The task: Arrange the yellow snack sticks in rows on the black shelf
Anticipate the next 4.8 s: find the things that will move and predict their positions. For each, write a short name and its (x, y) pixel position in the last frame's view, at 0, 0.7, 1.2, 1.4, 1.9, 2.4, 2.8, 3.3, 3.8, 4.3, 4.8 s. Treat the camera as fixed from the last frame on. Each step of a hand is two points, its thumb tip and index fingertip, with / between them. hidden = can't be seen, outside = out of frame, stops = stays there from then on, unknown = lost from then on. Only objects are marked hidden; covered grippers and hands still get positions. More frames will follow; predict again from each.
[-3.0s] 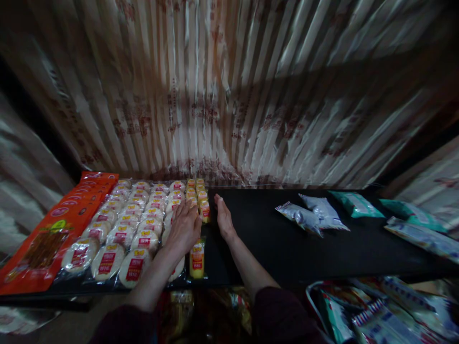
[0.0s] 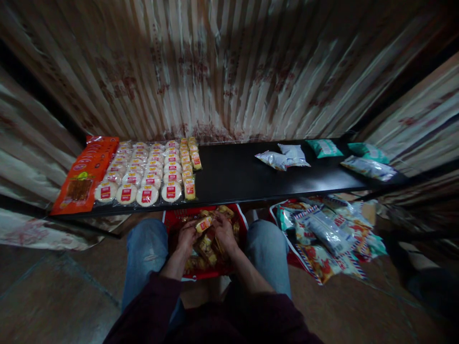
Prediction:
yellow snack stick packet: (204, 225) (211, 225) (214, 220) (214, 219) (212, 219) (213, 218) (211, 219) (207, 220) (208, 223) (210, 223) (213, 218)
left hand: (198, 232)/(198, 222) (211, 232)/(210, 221) (211, 229)/(211, 218) (211, 227)/(210, 217) (213, 228)/(207, 217) (212, 226)/(210, 219) (208, 225)/(210, 221) (206, 225)/(208, 223) (206, 228)/(210, 226) (207, 227)/(213, 227) (213, 228)/(209, 230)

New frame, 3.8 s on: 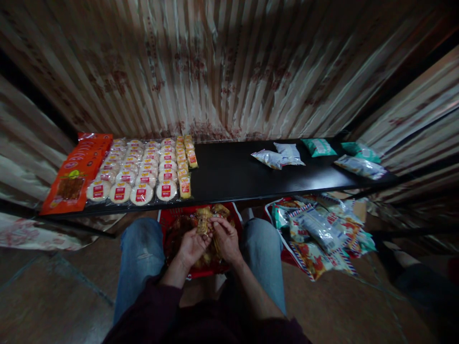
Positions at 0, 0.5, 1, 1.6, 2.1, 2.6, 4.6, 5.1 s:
yellow snack stick packet: (204, 222) (205, 221) (208, 216) (213, 215) (211, 196) (208, 178) (193, 164) (193, 163)
left hand: (202, 227)/(206, 224) (203, 226)/(208, 226) (208, 227)/(205, 228) (208, 231)/(212, 224) (206, 212)/(211, 201) (208, 196)/(210, 185) (206, 179)/(203, 169) (205, 174)/(199, 168)
right hand: (215, 223)/(212, 221) (216, 224)/(211, 222) (213, 227)/(211, 223) (216, 222)/(214, 218) (215, 203)/(215, 198) (212, 185)/(211, 180) (199, 171)/(198, 168) (200, 169)/(197, 160)

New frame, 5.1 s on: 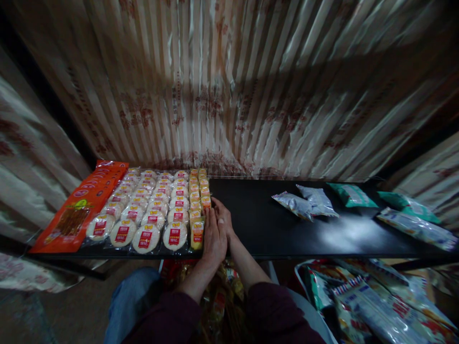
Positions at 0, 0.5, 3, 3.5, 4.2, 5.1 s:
yellow snack stick packet: (207, 204) (206, 204) (205, 217) stops
yellow snack stick packet: hidden hidden (206, 291) (211, 295) (212, 313) (213, 302)
left hand: (220, 220)/(212, 209) (221, 221)/(212, 210) (199, 309)/(199, 295) (206, 313)/(203, 296) (196, 309)/(197, 290) (202, 308)/(206, 297)

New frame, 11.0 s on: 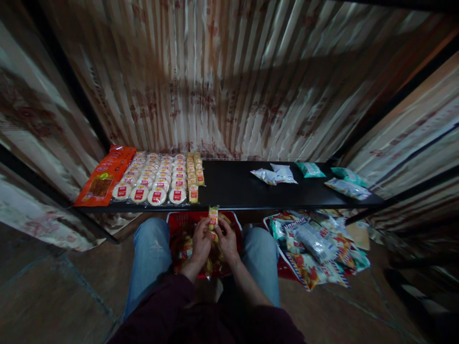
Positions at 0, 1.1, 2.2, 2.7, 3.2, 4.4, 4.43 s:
yellow snack stick packet: (213, 218) (208, 188) (203, 182) stops
left hand: (210, 233)/(212, 221) (210, 198)/(212, 193) (212, 194)/(211, 187) stops
right hand: (216, 225)/(216, 218) (211, 194)/(210, 192) (208, 187)/(206, 185) (207, 188)/(205, 185) (207, 187)/(205, 184) (208, 191)/(205, 185) (208, 191)/(205, 185)

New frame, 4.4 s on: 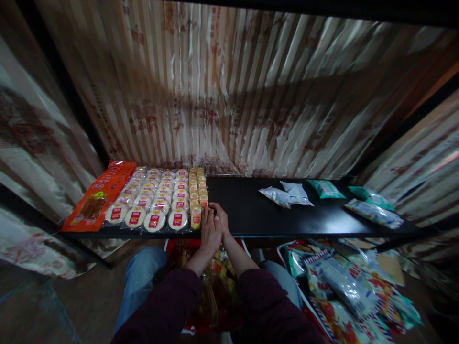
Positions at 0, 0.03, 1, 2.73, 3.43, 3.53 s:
right hand: (211, 214)/(208, 206) (211, 214)/(209, 206) (213, 215)/(208, 208) (213, 277)/(211, 275) (211, 278)/(208, 270) (210, 280)/(206, 271)

